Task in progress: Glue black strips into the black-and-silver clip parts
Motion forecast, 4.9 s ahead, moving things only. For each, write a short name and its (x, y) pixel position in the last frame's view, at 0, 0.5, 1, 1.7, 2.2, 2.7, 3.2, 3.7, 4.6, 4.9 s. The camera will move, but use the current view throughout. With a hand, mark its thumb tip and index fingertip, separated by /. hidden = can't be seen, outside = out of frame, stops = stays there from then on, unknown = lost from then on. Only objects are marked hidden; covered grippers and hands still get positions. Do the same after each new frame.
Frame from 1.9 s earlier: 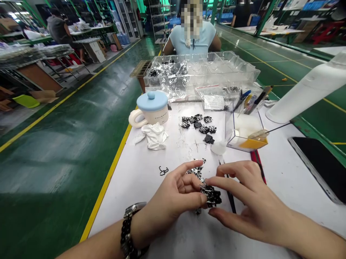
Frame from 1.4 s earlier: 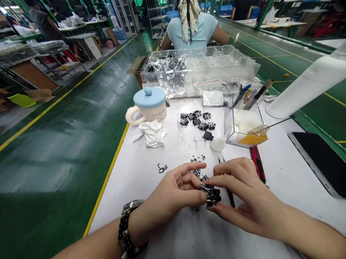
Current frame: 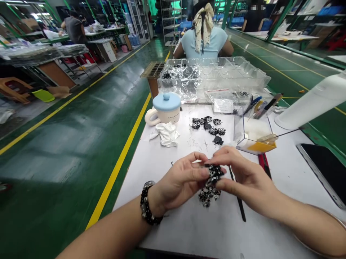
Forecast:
black-and-silver clip part: (214, 173) (165, 130) (160, 129) (164, 129) (223, 190) (244, 212) (246, 216) (246, 217) (246, 213) (221, 178)
left hand: (212, 170)/(208, 161) (158, 131)/(165, 126) (156, 129)/(161, 128) (159, 131)/(164, 128) (220, 194)/(223, 179) (245, 221)/(241, 198) (244, 226)/(243, 202) (245, 229)/(244, 206) (242, 214)/(243, 199) (220, 176)/(222, 170)
right hand: (215, 181)/(209, 166) (172, 136)/(166, 128) (169, 166)/(170, 160) (167, 163)/(165, 153) (265, 182)/(264, 184) (261, 204)/(262, 211) (258, 210)/(259, 217) (258, 214)/(260, 210) (262, 206)/(247, 190) (266, 177)/(264, 174)

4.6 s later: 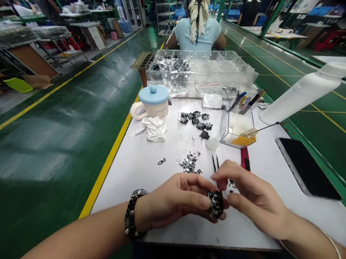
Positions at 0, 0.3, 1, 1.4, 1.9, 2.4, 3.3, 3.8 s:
black-and-silver clip part: (216, 204) (197, 171) (199, 172) (207, 184) (209, 186) (210, 189) (213, 187) (211, 182)
small black strip: hidden hidden (240, 162) (215, 179) (214, 182) (216, 182) hidden hidden
left hand: (212, 205)/(216, 191) (195, 170)/(199, 164) (197, 171)/(201, 164) (202, 183)/(210, 176) (207, 187)/(213, 177) (206, 191)/(213, 180) (214, 189)/(214, 179) (211, 184)/(210, 174)
right hand: (232, 196)/(219, 182) (243, 169)/(242, 166) (241, 160)/(242, 166) (218, 179)/(219, 185) (218, 185)/(218, 190) (216, 181)/(217, 187) (224, 190)/(224, 196) (225, 187)/(221, 188)

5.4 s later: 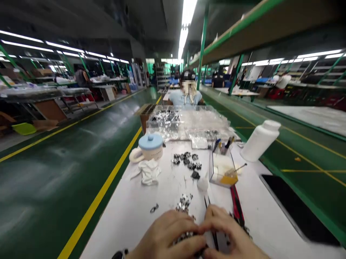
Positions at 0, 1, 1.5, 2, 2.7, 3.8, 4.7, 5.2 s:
black-and-silver clip part: (190, 241) (200, 245) (200, 237) (202, 236) (200, 243) (196, 234) stops
small translucent white glue bottle: (203, 184) (203, 184) (203, 184) (203, 184) (203, 184) (211, 187) (230, 214) (232, 211)
left hand: (195, 256)/(206, 250) (194, 246)/(203, 240) (199, 249)/(201, 239) (200, 248)/(203, 240) outside/(198, 244) (197, 237)/(191, 230) stops
right hand: (201, 257)/(196, 240) (201, 246)/(199, 242) (201, 252)/(193, 230) (203, 249)/(193, 226) (203, 239)/(212, 254) (207, 187)/(216, 189) (223, 215)/(232, 217) (230, 214)/(238, 214)

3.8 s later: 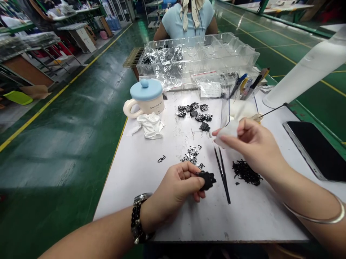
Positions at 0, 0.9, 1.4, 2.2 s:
small translucent white glue bottle: (227, 135) (267, 165) (275, 162) (278, 155)
right hand: (220, 135)/(232, 137) (252, 166)/(266, 167) (272, 166)/(277, 164) (281, 152)/(280, 152)

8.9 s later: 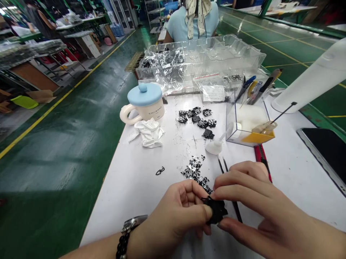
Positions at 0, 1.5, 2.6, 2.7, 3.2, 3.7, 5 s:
left hand: (223, 213)/(209, 203) (215, 212)/(208, 203) (218, 205)/(209, 199) (218, 204)/(210, 199) (216, 210)/(206, 201) (215, 211)/(206, 202) (215, 207)/(207, 200)

